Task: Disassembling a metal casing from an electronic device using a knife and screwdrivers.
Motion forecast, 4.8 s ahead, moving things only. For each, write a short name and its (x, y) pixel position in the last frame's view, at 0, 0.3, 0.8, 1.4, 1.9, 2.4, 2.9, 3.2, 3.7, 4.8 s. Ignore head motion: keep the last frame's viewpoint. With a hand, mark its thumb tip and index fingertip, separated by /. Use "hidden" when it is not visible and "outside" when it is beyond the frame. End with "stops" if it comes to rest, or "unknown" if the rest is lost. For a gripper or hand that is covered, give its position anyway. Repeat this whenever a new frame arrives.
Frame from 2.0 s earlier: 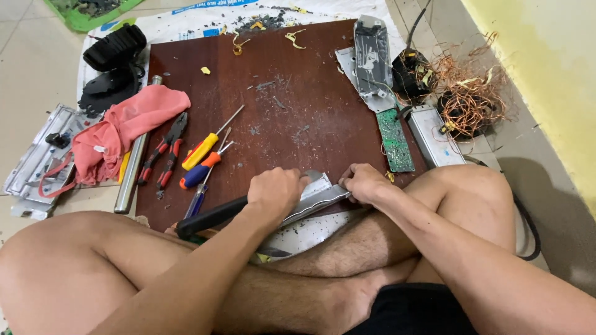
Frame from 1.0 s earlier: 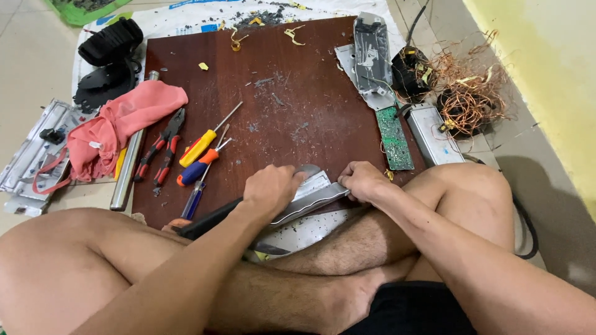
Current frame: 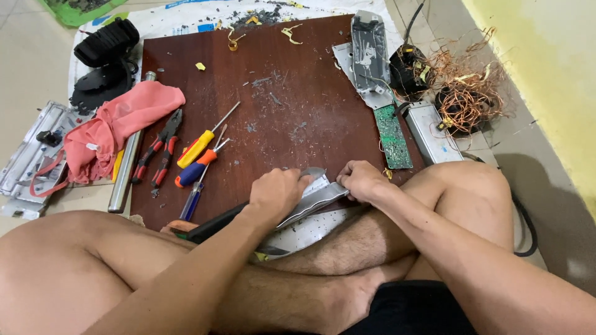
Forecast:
large black-handled knife: (239, 209) (235, 203) (237, 206) (237, 198) (239, 201) (241, 203) (241, 197) (240, 197) (242, 197) (246, 185)

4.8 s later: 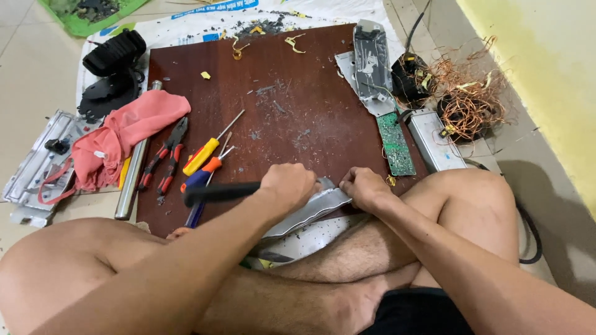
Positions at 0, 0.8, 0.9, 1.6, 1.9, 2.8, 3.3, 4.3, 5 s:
large black-handled knife: (249, 189) (243, 197) (243, 203) (233, 186) (237, 214) (239, 211) (237, 208) (239, 211) (185, 206)
silver metal casing with label: (307, 208) (309, 207) (310, 205) (293, 214) (311, 205) (310, 205) (312, 201) (312, 203) (294, 205)
left hand: (318, 189)/(303, 188) (310, 192)/(297, 188) (314, 189)/(298, 187) (309, 192)/(296, 188) (315, 194)/(299, 200) (312, 183)/(294, 188) (308, 186)/(290, 189) (309, 191)/(296, 194) (258, 163)/(255, 162)
right hand: (342, 186)/(342, 187) (342, 183)/(343, 184) (343, 182)/(343, 184) (342, 184)/(342, 187) (345, 180)/(343, 183) (341, 183)/(341, 184) (345, 181)/(343, 182) (347, 184)/(345, 186) (340, 166)/(359, 172)

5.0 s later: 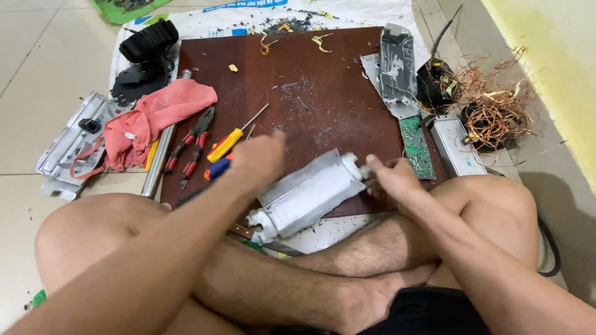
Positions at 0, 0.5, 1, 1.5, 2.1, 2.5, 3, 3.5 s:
large black-handled knife: (207, 188) (211, 133) (182, 160) stops
silver metal casing with label: (309, 195) (315, 189) (359, 168) (354, 166) (321, 159) stops
small wooden-handled knife: (256, 237) (256, 237) (258, 239) (260, 233) (271, 172) (282, 169) (289, 172) (288, 173)
left hand: (277, 152)/(274, 152) (213, 145)/(207, 141) (251, 239)/(252, 229) (250, 228)/(252, 222) (274, 173)/(264, 163) (280, 176)/(272, 181) (284, 176)/(279, 179) (287, 175)/(281, 183)
right hand: (358, 159)/(375, 167) (327, 203)/(334, 220) (374, 171)/(390, 157) (368, 178)/(382, 155) (360, 171)/(340, 150) (359, 170)/(343, 150) stops

